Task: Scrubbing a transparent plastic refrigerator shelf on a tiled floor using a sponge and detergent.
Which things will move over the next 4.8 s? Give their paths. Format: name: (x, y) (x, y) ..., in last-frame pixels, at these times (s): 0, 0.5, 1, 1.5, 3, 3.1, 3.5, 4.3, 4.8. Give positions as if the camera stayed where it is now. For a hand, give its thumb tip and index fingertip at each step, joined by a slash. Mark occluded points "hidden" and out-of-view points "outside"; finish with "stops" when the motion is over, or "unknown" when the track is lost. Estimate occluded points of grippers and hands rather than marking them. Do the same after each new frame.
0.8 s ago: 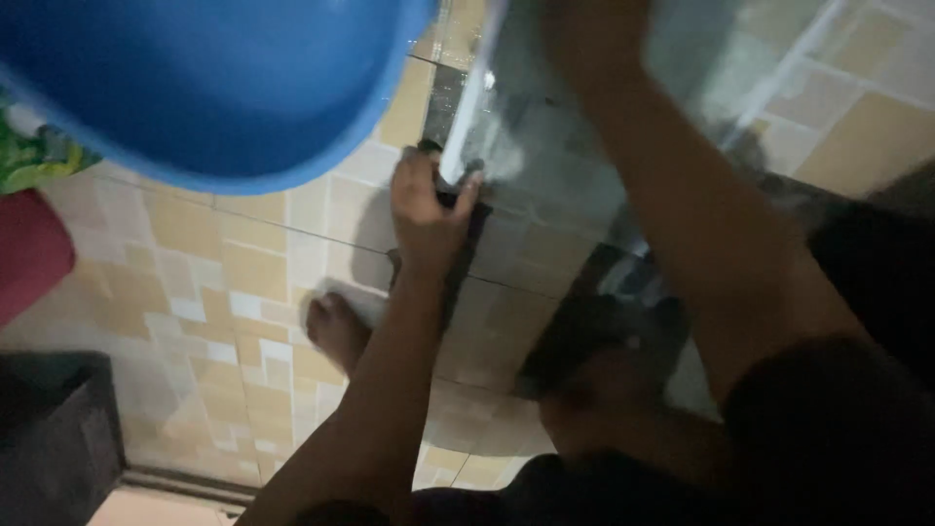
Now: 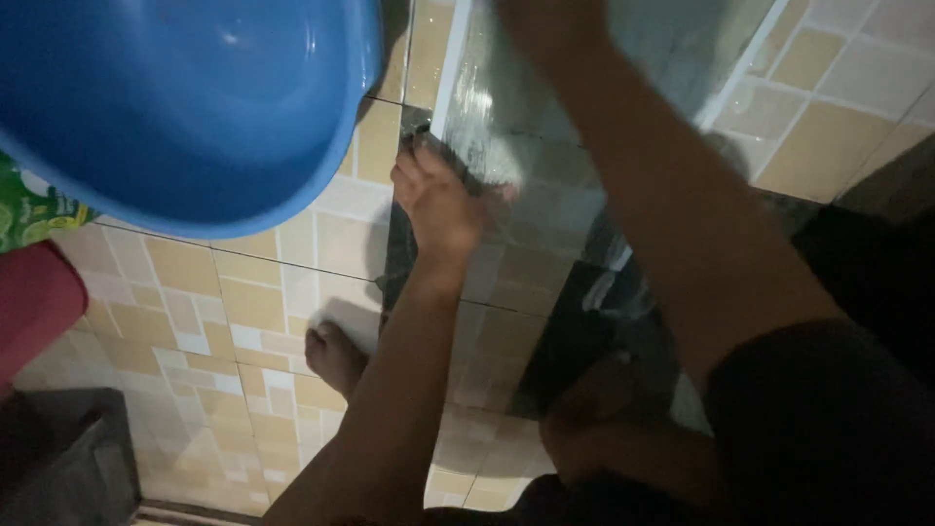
transparent refrigerator shelf with white edges: (606, 80) (607, 105) (633, 116) (632, 113) (636, 57) (639, 49) (660, 74) (615, 69) (581, 51)
dark scrubbing sponge: hidden (506, 94) (532, 201) (480, 228) (492, 105) (484, 113) outside (716, 145) (727, 87)
left hand: (503, 199)/(419, 153) (388, 170)/(413, 153) (454, 194)/(463, 216) (440, 186)/(476, 195) (445, 159)/(453, 136) (445, 167)/(446, 137) (469, 186)/(492, 172) (495, 196)/(485, 175) (611, 254)/(604, 182)
right hand: (458, 63)/(444, 30) (493, 111)/(496, 85) (515, 214)/(546, 144) (468, 255)/(480, 210) (482, 122)/(504, 105) (476, 120)/(500, 100) outside (708, 134)/(745, 125) (704, 115)/(741, 102)

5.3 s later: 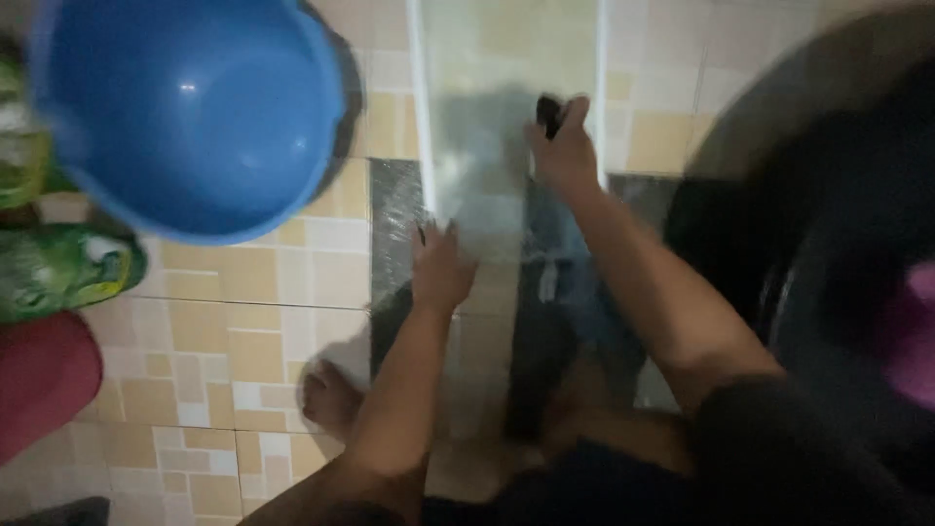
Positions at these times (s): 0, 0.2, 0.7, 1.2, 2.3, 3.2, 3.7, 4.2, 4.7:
transparent refrigerator shelf with white edges: (511, 110) (521, 99) (520, 94) (511, 122) (511, 122) (511, 122) (511, 122) (488, 97) (486, 110)
dark scrubbing sponge: (549, 120) (464, 140) (287, 135) (297, 155) (167, 310) (154, 249) (142, 269) stops
left hand: (479, 262)/(455, 220) (455, 262)/(446, 245) (437, 263)/(415, 250) (420, 287)/(403, 275) (310, 282)/(297, 284) (105, 317)/(119, 305) (316, 275)/(309, 272) (420, 198)/(401, 201) (418, 189)/(407, 204)
right hand: (530, 132)/(566, 110) (433, 147)/(466, 122) (263, 168)/(270, 126) (276, 170)/(269, 151) (121, 310)/(135, 313) (136, 280)/(141, 254) (374, 266)/(387, 260) (564, 163)/(591, 155) (564, 168)/(586, 170)

